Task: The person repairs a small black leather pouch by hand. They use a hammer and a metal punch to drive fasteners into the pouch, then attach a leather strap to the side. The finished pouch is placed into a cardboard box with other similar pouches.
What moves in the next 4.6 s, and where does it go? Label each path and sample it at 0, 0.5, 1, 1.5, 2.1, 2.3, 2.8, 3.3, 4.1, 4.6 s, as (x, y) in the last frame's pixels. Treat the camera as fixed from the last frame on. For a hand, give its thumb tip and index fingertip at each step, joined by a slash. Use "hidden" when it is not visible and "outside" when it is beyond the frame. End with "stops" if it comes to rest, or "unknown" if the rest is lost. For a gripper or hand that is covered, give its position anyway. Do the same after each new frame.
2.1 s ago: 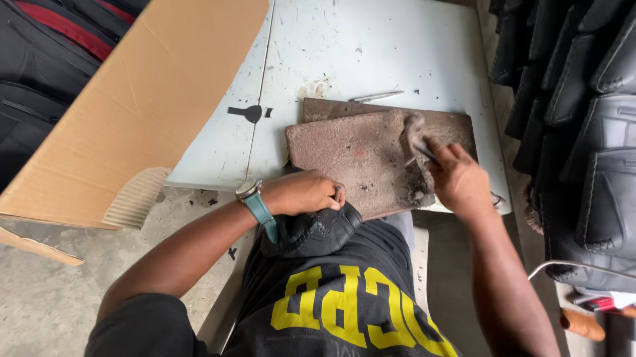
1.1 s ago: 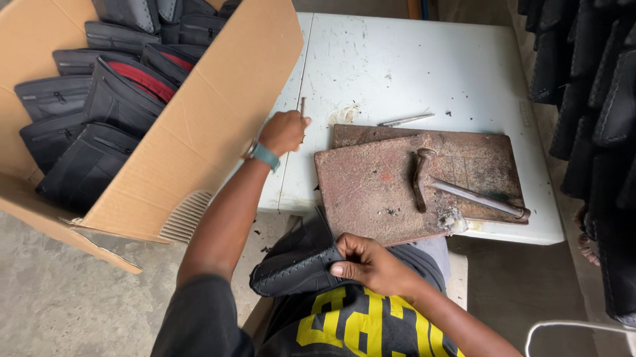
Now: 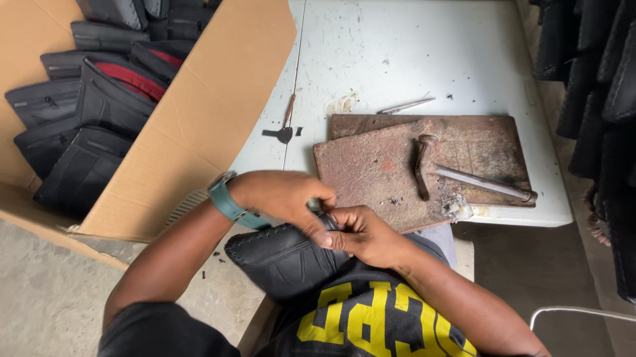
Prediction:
thin rusty metal punch: (289, 110) (289, 110) (289, 110) (289, 110) (289, 110) (289, 110) (291, 107) (339, 163) (354, 184) (355, 185)
black leather pouch: (286, 260) (293, 252) (299, 295) (349, 246) (336, 241) (337, 232) (339, 222) (336, 225) (337, 236) (337, 237)
left hand: (320, 248)/(322, 219) (278, 201)/(287, 184) (326, 295)/(319, 268) (359, 215)/(342, 203) (363, 209)/(351, 191) (366, 209)/(353, 188) (299, 109)/(288, 108) (343, 174)/(344, 164) (364, 197)/(358, 193) (363, 201)/(356, 196)
right hand: (326, 237)/(324, 241) (339, 261)/(341, 243) (338, 289)/(340, 276) (384, 223)/(388, 210) (347, 236)/(350, 219) (340, 246)/(336, 232) (341, 249)/(340, 230) (348, 254)/(350, 231) (352, 261)/(352, 240) (354, 260)/(352, 238)

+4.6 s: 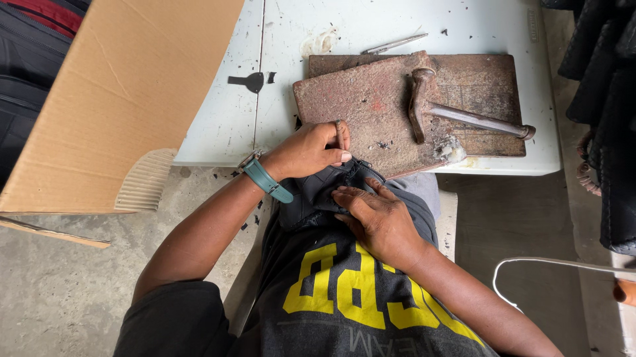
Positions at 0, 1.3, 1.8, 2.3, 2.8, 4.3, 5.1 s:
metal claw hammer: (455, 115) (458, 89) (452, 110) (454, 122) (454, 122) (442, 137) (460, 115)
thin rusty metal punch: (342, 139) (349, 148) (349, 152) (348, 145) (356, 141) (371, 161) (369, 154)
black leather pouch: (323, 196) (334, 194) (339, 196) (333, 202) (332, 198) (344, 197) (345, 195)
left hand: (350, 156)/(342, 151) (354, 162)/(348, 157) (354, 163)/(354, 157) (356, 155)/(348, 152) (365, 160)/(359, 155) (373, 176)/(368, 171) (375, 167)/(377, 161)
right hand: (341, 220)/(339, 198) (460, 128)/(458, 115) (455, 122)/(449, 93) (385, 218)/(369, 182) (388, 216)/(366, 178) (469, 160)/(466, 138) (464, 129)/(460, 102)

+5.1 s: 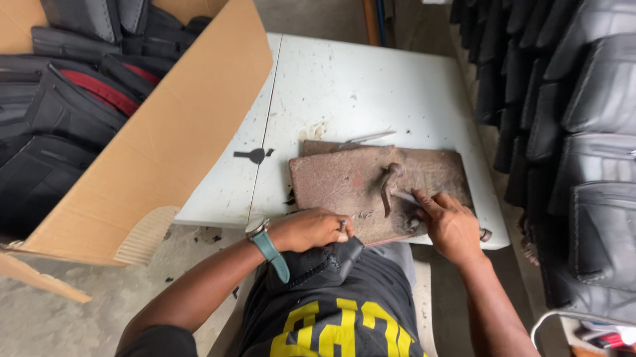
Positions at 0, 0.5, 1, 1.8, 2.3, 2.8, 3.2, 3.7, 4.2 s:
thin rusty metal punch: (343, 227) (334, 225) (301, 187) (266, 121) (267, 123) (267, 126) stops
black leather pouch: (320, 264) (308, 264) (304, 256) (274, 277) (274, 276) (289, 262) (273, 263) (321, 161) (353, 157)
left hand: (348, 239)/(350, 234) (341, 237)/(344, 234) (315, 186)/(315, 186) (277, 124)/(261, 128) (278, 125)/(260, 128) (278, 117)/(267, 132) (260, 267)/(262, 217) (290, 207)/(319, 182) (332, 145)/(312, 125)
right hand: (420, 211)/(415, 190) (347, 256)/(346, 227) (328, 260)/(334, 225) (307, 291)/(307, 257) (308, 288)/(307, 254) (330, 245)/(335, 218) (320, 229)/(318, 212) (378, 176)/(375, 150) (388, 184)/(402, 153)

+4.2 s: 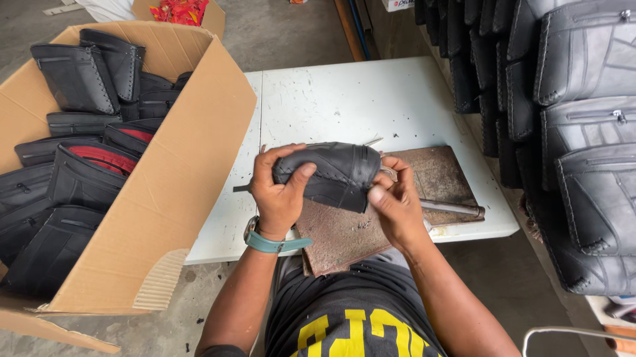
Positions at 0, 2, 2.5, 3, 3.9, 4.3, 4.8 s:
black leather pouch: (330, 174) hidden (27, 96) (64, 137) stops
black leather pouch: (601, 200) (601, 200) (601, 200) (601, 200) (601, 200) outside (549, 189)
right hand: (372, 192)/(383, 160) (408, 195)/(410, 159) (396, 211)/(397, 184) (438, 201)/(440, 172) outside (580, 254)/(626, 188) unknown

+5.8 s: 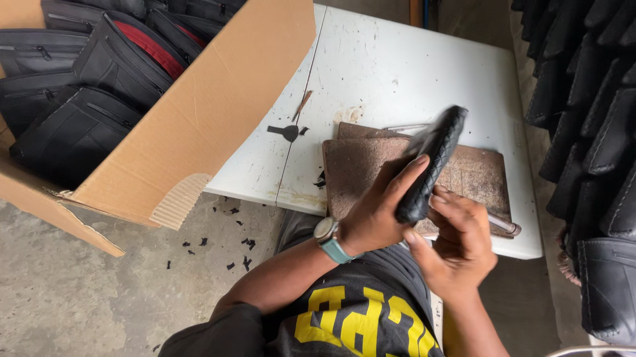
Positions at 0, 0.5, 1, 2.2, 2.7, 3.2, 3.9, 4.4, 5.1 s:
black leather pouch: (431, 164) (403, 260) (382, 189) (345, 235) (313, 252) (303, 237) (317, 225) stops
left hand: (427, 213)/(424, 161) (374, 283)/(399, 244) (382, 200)/(367, 151) (409, 302)/(401, 247) (321, 240)/(320, 223) (298, 213)/(299, 203) (319, 223)/(319, 207) stops
right hand: (415, 225)/(449, 198) (466, 251)/(436, 228) (415, 206)/(432, 191) (395, 254)/(379, 219) (434, 236)/(449, 220) (427, 238)/(444, 218) (420, 244)/(439, 226) (420, 245)/(441, 227) outside/(451, 336)

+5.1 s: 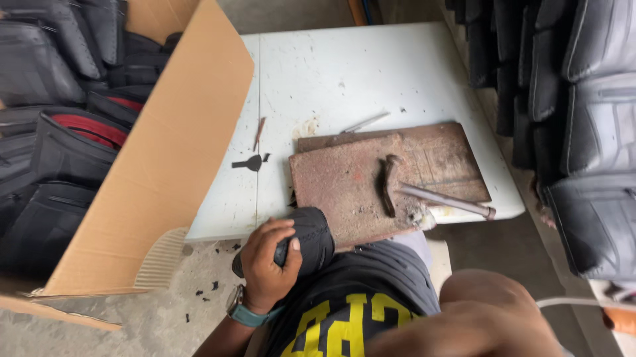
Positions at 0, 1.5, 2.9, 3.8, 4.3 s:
thin rusty metal punch: (258, 134) (258, 134) (251, 151) (453, 200) (421, 188)
black leather pouch: (298, 243) (295, 253) (274, 259) (383, 154) (392, 158)
black leather strap tab: (249, 163) (249, 163) (245, 165) (406, 190) (368, 176)
left hand: (295, 239)/(291, 229) (280, 260)/(276, 239) (297, 317)/(279, 300) (349, 163)/(358, 157) (374, 180)/(377, 172)
right hand: outside/(386, 328) (306, 145)/(303, 137) (242, 177)/(254, 152) (418, 195)/(425, 189) (392, 181)/(420, 157)

